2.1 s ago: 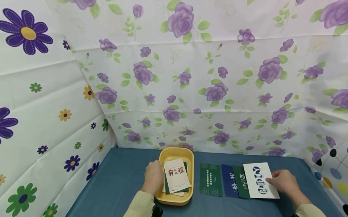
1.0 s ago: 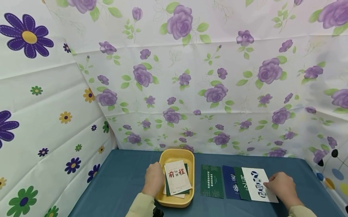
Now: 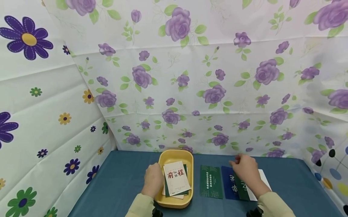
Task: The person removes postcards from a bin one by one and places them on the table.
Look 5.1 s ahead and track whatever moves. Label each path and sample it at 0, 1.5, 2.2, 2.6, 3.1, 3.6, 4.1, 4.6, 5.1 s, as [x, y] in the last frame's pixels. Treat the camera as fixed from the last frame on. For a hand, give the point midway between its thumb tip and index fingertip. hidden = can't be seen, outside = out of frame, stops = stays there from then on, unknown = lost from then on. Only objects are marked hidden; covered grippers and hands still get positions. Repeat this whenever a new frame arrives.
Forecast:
cream postcard with red characters: [177, 178] [172, 178] [172, 178] [173, 176] [174, 175] [175, 173] [177, 168] [184, 160] [196, 156]
right hand: [228, 160] [172, 170] [173, 179] [177, 172] [178, 170] [178, 168] [180, 164] [188, 158] [200, 155]

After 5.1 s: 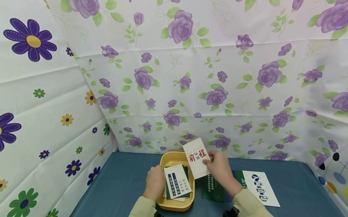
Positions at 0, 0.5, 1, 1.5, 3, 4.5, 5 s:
cream postcard with red characters: [197, 159] [219, 157] [244, 161] [264, 172] [263, 188] stops
right hand: [201, 157] [223, 156] [248, 162] [268, 173] [267, 191] [255, 171] [230, 157]

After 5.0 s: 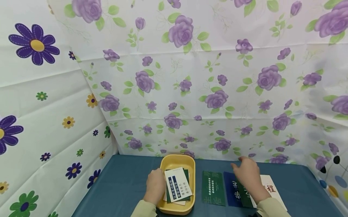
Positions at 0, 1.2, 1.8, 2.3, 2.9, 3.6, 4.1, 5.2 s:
white postcard with blue text bars: [178, 184] [176, 184] [176, 183] [175, 183] [174, 182] [177, 182] [181, 178] [214, 163]
right hand: [231, 160] [179, 171] [172, 184] [173, 187] [179, 181] [180, 179] [187, 174] [219, 160]

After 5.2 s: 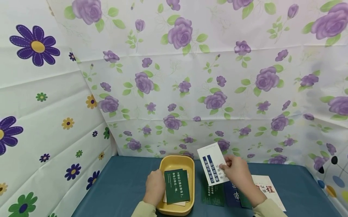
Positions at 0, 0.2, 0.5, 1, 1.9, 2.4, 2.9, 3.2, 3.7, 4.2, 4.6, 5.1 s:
white postcard with blue text bars: [214, 164] [222, 163] [235, 160] [260, 168] [272, 189] [272, 192] stops
right hand: [218, 160] [226, 160] [240, 158] [265, 168] [274, 190] [275, 195] [274, 196] [275, 193] [247, 166] [211, 162] [188, 166] [176, 173]

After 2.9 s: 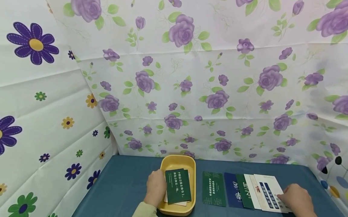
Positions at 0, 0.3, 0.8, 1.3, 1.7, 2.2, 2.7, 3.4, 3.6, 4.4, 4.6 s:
right hand: [276, 197] [277, 194] [249, 166] [212, 162] [189, 166] [177, 173] [173, 182] [175, 186] [175, 185] [181, 177] [181, 177]

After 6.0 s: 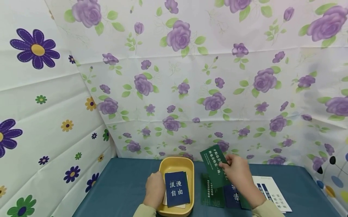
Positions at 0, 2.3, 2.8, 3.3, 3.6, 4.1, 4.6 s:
dark green postcard with white text: [216, 166] hidden [275, 191] [275, 194] stops

